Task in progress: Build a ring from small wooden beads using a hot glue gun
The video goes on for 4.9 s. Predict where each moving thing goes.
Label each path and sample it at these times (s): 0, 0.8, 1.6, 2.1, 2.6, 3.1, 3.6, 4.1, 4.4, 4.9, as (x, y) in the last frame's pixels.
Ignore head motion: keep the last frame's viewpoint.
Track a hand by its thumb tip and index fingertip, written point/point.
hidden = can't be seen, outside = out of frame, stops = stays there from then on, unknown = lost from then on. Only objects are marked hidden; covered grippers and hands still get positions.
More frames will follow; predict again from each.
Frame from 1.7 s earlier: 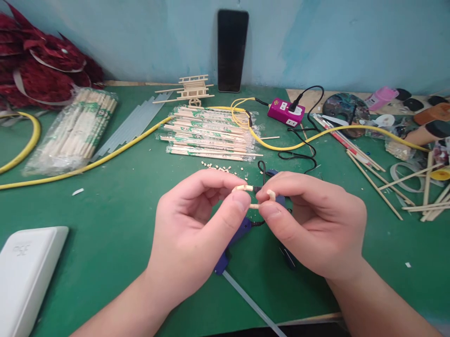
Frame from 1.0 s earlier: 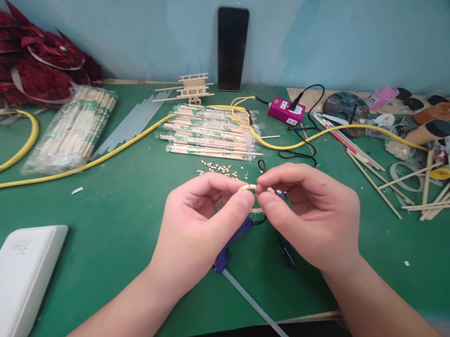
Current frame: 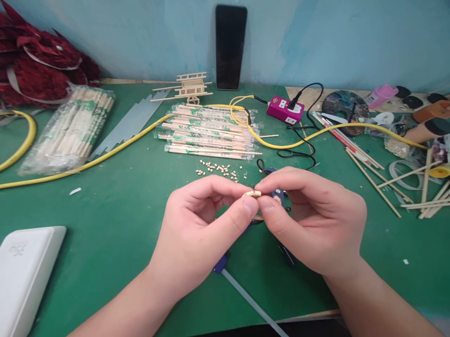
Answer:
left hand: (267, 206)/(256, 200) (263, 194)/(253, 197) (251, 191)/(249, 202) (251, 195)/(253, 206) (251, 197)/(254, 208) (251, 198)/(254, 209) (252, 199)/(255, 210) (249, 188)/(248, 199) (247, 187)/(247, 197) (254, 191)/(253, 200)
right hand: (259, 199)/(255, 198) (263, 197)/(259, 205) (257, 204)/(256, 207) (259, 204)/(256, 209) (262, 203)/(257, 210) (261, 201)/(255, 211) (262, 205)/(257, 213) (258, 209)/(261, 207) (259, 206)/(261, 205) (260, 202)/(259, 206)

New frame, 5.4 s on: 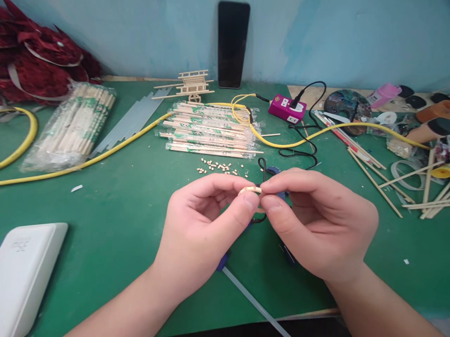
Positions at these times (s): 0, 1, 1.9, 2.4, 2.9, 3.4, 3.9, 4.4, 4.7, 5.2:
left hand: (261, 190)/(257, 193) (260, 190)/(260, 194) (260, 196)/(266, 201) (254, 182)/(249, 186) (259, 185)/(252, 191) (257, 185)/(273, 213) (255, 180)/(271, 213) (257, 180)/(266, 213) (257, 182)/(274, 216) (255, 187)/(280, 221)
right hand: (268, 197)/(261, 199) (265, 193)/(263, 195) (266, 195)/(262, 198) (260, 197)/(257, 189) (267, 187)/(261, 185) (269, 182)/(259, 179) (267, 184)/(257, 179) (267, 185)/(259, 177) (266, 184)/(259, 184) (263, 185)/(258, 185)

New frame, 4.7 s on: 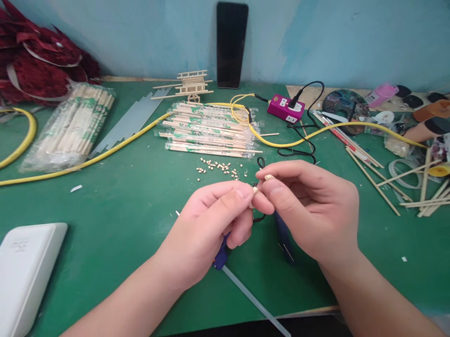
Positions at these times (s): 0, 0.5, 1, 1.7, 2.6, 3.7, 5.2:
open ring of wooden beads: (259, 190) (257, 193) (256, 196) (261, 197) (269, 198) (271, 201) (264, 180)
left hand: (256, 180)/(272, 213) (254, 185)/(278, 218) (251, 185)/(278, 219) (255, 195)/(284, 229) (265, 197)/(286, 233) (270, 201)/(288, 237) (250, 184)/(279, 191)
right hand: (264, 182)/(257, 182) (262, 184)/(257, 183) (259, 186)/(255, 183) (260, 183)/(252, 178) (261, 183)/(249, 177) (261, 185)/(249, 181) (266, 182)/(261, 186)

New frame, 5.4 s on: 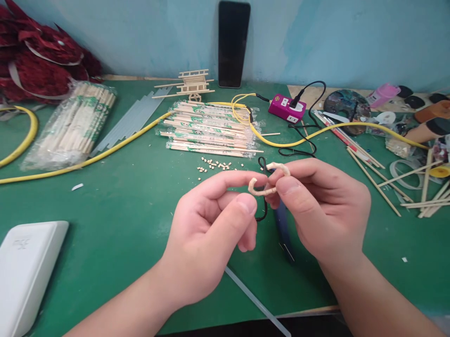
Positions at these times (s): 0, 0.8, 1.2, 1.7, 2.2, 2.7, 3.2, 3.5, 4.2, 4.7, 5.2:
open ring of wooden beads: (269, 180) (265, 185) (266, 189) (267, 187) (245, 198) (245, 201) (247, 205) (241, 199) (233, 194) (203, 182) (182, 165)
left hand: (256, 189)/(270, 181) (248, 186)/(243, 193) (253, 191)/(246, 201) (253, 188)/(247, 194) (258, 180)/(254, 202) (262, 190)/(258, 206) (271, 195)/(260, 212) (262, 191)/(255, 206) (254, 185)/(253, 200) (235, 179)/(230, 195) (216, 165)/(203, 181)
right hand: (275, 178)/(269, 183) (269, 186)/(265, 192) (269, 187)/(265, 194) (269, 190)/(266, 197) (263, 202)/(256, 193) (264, 208)/(255, 216) (267, 209)/(272, 231) (286, 198)/(297, 219) (319, 161)/(333, 171) (285, 170)/(301, 159) (270, 173)/(278, 156)

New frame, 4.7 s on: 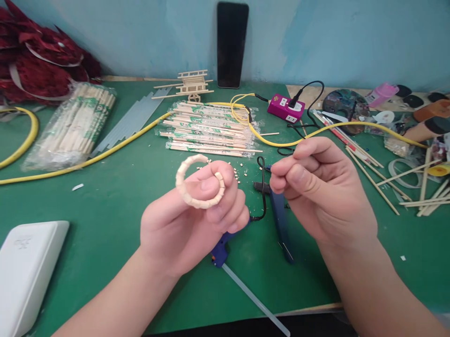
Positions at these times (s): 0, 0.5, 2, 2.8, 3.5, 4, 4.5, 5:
open ring of wooden beads: (200, 182) (179, 165) (172, 233) hidden (176, 221) (204, 206) (227, 210) (255, 206)
left hand: (232, 178)/(227, 194) (213, 164)/(200, 181) unknown
right hand: (281, 169)/(297, 159) (267, 172)/(275, 155) (259, 180)/(252, 176) (260, 191)/(265, 204) (250, 194)/(252, 203) (256, 201)/(249, 205) (259, 198)/(252, 204) (255, 212)/(253, 213)

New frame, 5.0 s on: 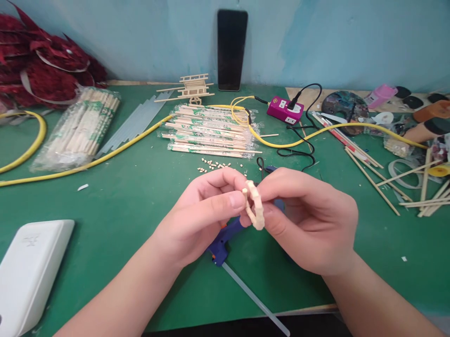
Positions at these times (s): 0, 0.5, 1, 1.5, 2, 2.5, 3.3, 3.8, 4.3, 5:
open ring of wooden beads: (253, 204) (240, 199) (247, 200) (246, 201) (250, 205) (249, 207) (230, 197) (244, 206) (258, 203) (252, 203)
left hand: (254, 192)/(252, 201) (251, 200)/(246, 205) (249, 191)/(246, 208) (246, 195)/(243, 208) (251, 197)/(243, 209) (249, 196)/(243, 205) (252, 188)/(247, 203) (266, 198)/(255, 213) (274, 195)/(256, 213) (264, 188)/(256, 204)
right hand: (253, 210)/(251, 210) (248, 214)/(230, 227) (252, 210)/(248, 224) (252, 213)/(243, 217) (250, 207)/(242, 222) (265, 208)/(271, 216) (252, 203)/(242, 203) (260, 213)/(251, 216) (255, 204)/(255, 210) (265, 208)/(267, 222)

